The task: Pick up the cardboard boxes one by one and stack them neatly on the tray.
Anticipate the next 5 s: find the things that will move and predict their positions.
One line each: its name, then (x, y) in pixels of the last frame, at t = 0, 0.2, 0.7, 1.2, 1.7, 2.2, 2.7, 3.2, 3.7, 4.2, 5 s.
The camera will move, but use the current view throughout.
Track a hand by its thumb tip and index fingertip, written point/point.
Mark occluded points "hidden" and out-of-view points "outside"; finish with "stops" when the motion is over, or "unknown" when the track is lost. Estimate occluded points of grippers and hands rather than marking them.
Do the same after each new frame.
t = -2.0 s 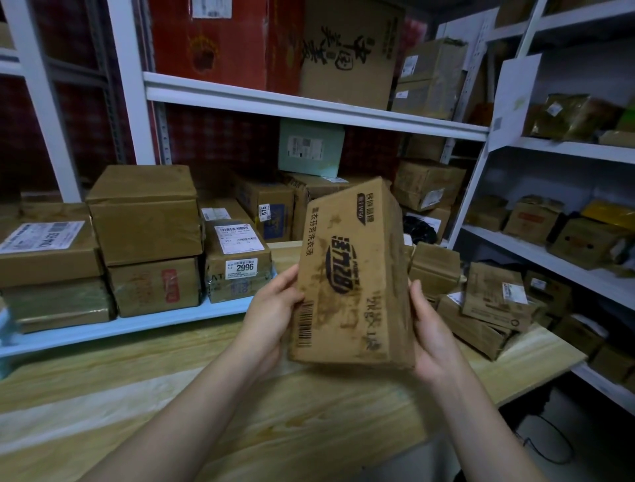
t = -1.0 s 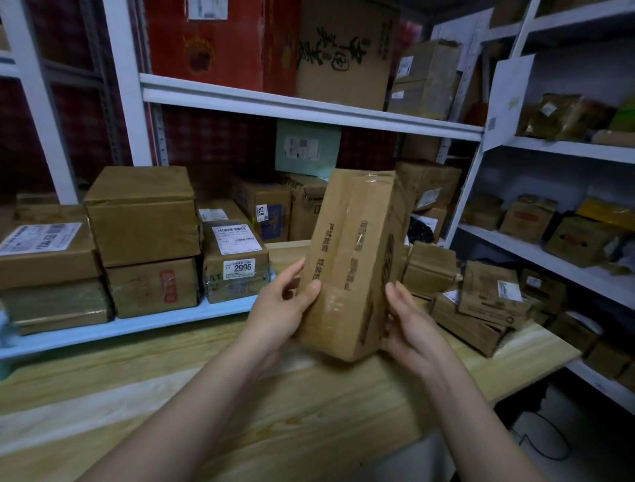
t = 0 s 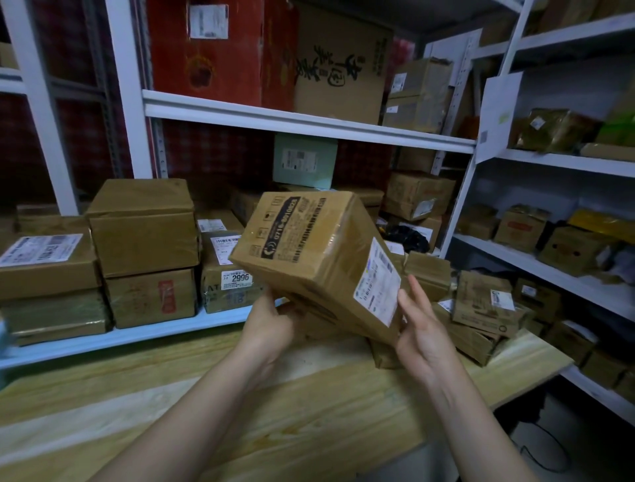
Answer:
long cardboard box with black printed logos: (322, 266) (320, 260) (329, 249) (316, 273) (319, 287) (244, 225) (235, 227) stops
small flat cardboard box with wraparound label: (486, 303) (486, 303) (486, 303) (486, 303) (486, 303) (486, 303) (486, 303) (486, 303) (486, 303) (485, 298) (327, 280)
left hand: (307, 312)/(299, 284) (303, 299)/(282, 276) (289, 295)/(292, 261) (285, 303)/(283, 273) (299, 300)/(300, 275) (245, 356)/(241, 342) (229, 372)/(233, 348) (253, 349)/(252, 335) (365, 333)/(365, 320) (387, 342)/(387, 326) (312, 286)/(304, 281)
right hand: (394, 292)/(404, 274) (390, 293)/(395, 278) (365, 305)/(365, 290) (365, 284)/(355, 291) (355, 291)/(351, 295) (290, 229)/(286, 240) (264, 247)/(272, 231) (284, 262)/(293, 250) (447, 282)/(448, 273) (440, 314)/(476, 314) (332, 330)/(351, 303)

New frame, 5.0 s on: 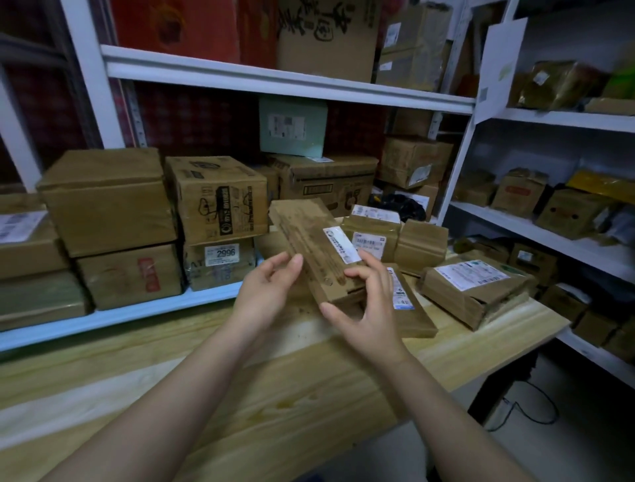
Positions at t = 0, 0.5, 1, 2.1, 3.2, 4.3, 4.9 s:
small flat cardboard box with wraparound label: (317, 250) (329, 261) (335, 254) (336, 254) (333, 279) (339, 276) (322, 263)
left hand: (302, 257)/(294, 253) (312, 281)/(297, 260) (308, 287)/(308, 263) (300, 265)/(300, 246) (303, 283)/(297, 258) (308, 283)/(300, 266) (273, 256)/(287, 255)
right hand: (324, 303)/(344, 273) (367, 282)/(373, 265) (369, 286)/(374, 266) (369, 280)/(362, 270) (365, 279)/(369, 263) (366, 275)/(349, 270) (348, 285)/(353, 259)

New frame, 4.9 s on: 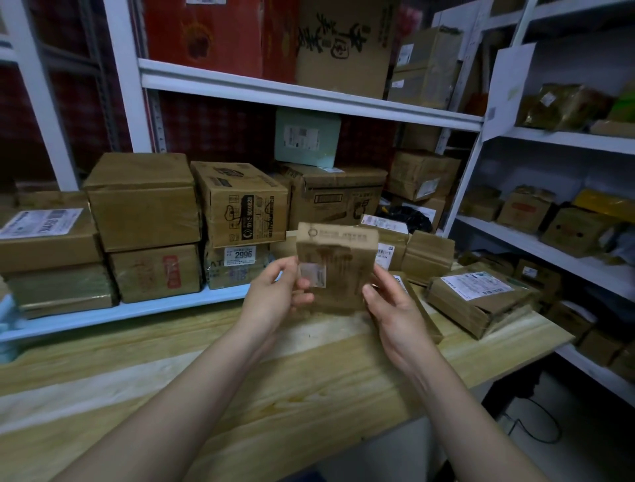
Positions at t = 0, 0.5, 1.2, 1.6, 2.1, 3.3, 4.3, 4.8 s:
small flat cardboard box with wraparound label: (336, 266) (334, 266) (143, 174) (16, 178) (51, 206) (59, 209) stops
thin cardboard box with large white and blue label: (417, 306) (417, 306) (417, 306) (417, 306) (417, 306) (390, 295) (338, 260) (339, 263)
left hand: (292, 258)/(305, 258) (302, 270)/(297, 251) (111, 231)/(68, 182) outside (11, 226)/outside (338, 328)/(330, 314) (329, 287)/(330, 274) (322, 295)/(329, 278)
right hand: (360, 289)/(365, 264) (357, 281)/(363, 256) (180, 244)/(187, 227) (61, 234)/(65, 205) (68, 234)/(70, 218) (374, 322)/(415, 309) (388, 291)/(380, 289) (384, 291)/(378, 290)

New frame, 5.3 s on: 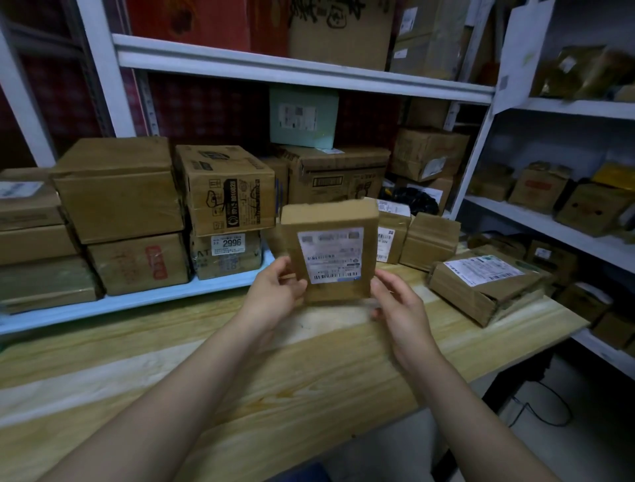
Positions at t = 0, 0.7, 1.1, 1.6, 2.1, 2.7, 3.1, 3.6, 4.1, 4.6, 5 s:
thin cardboard box with large white and blue label: (330, 250) (332, 296) (340, 281) (344, 272) (343, 273) (330, 262) (331, 270) (314, 236) (112, 161) outside (11, 187)
left hand: (303, 282)/(313, 262) (304, 268)/(308, 236) (310, 259)/(317, 241) (320, 273)/(303, 239) (345, 255)/(352, 261) (301, 281)/(307, 262) (307, 295)/(302, 263) (271, 289)/(262, 264) (71, 245)/(15, 210) outside outside
right hand: (373, 280)/(371, 268) (345, 300)/(336, 294) (364, 286)/(367, 274) (379, 271)/(370, 255) (348, 291)/(345, 261) (350, 296)/(350, 278) (352, 294)/(353, 273) (331, 267)/(320, 266) (248, 287)/(240, 291) (189, 315)/(190, 322) (198, 306)/(197, 312)

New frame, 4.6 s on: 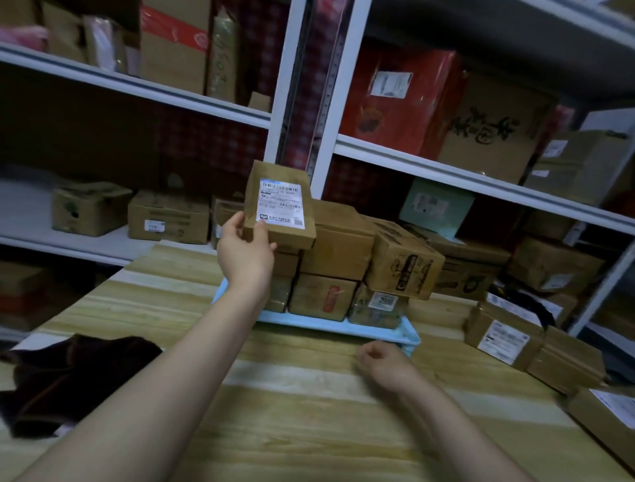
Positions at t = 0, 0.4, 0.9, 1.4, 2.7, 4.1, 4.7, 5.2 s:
thin cardboard box with large white and blue label: (280, 204) (275, 223) stops
cardboard box with green leaf prints: (607, 419) (607, 419) (607, 419) (607, 419) (612, 422) (463, 336) (464, 333) (468, 331)
left hand: (256, 217)/(239, 210) (251, 213)/(237, 213) (256, 211)/(242, 210) (323, 280)/(325, 268) (511, 424)/(499, 404) (454, 329)/(457, 328) (457, 350)/(456, 334) (452, 338)/(457, 336)
right hand: (357, 351)/(355, 357) (359, 345)/(356, 350) (356, 347)/(356, 352) (376, 348)/(371, 351) outside (518, 400)/(521, 381) (527, 393)/(522, 373) (536, 385)/(538, 369)

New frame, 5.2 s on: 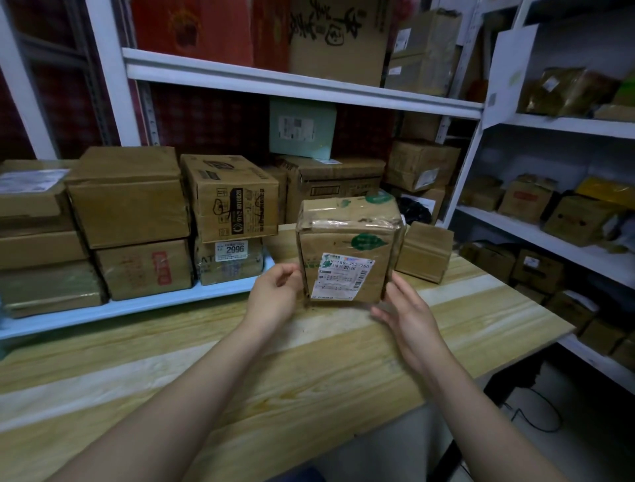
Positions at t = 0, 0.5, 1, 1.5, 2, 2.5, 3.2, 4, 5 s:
cardboard box with green leaf prints: (348, 249) (352, 252) (354, 277) (342, 271) (345, 258) (343, 256) (340, 263) (343, 264) (320, 242)
left hand: (296, 269)/(303, 265) (301, 257)/(310, 260) (289, 252)/(310, 264) (306, 280)/(306, 258) (304, 270)/(305, 242) (289, 248)/(298, 250) (307, 296)/(299, 265) (301, 288)/(289, 254) (282, 279)/(268, 246)
right hand: (385, 286)/(385, 271) (391, 277)/(384, 267) (384, 282)/(372, 273) (373, 284)/(369, 268) (370, 281)/(375, 258) (378, 281)/(383, 258) (380, 281)/(374, 270) (382, 271)/(360, 269) (331, 288)/(342, 258)

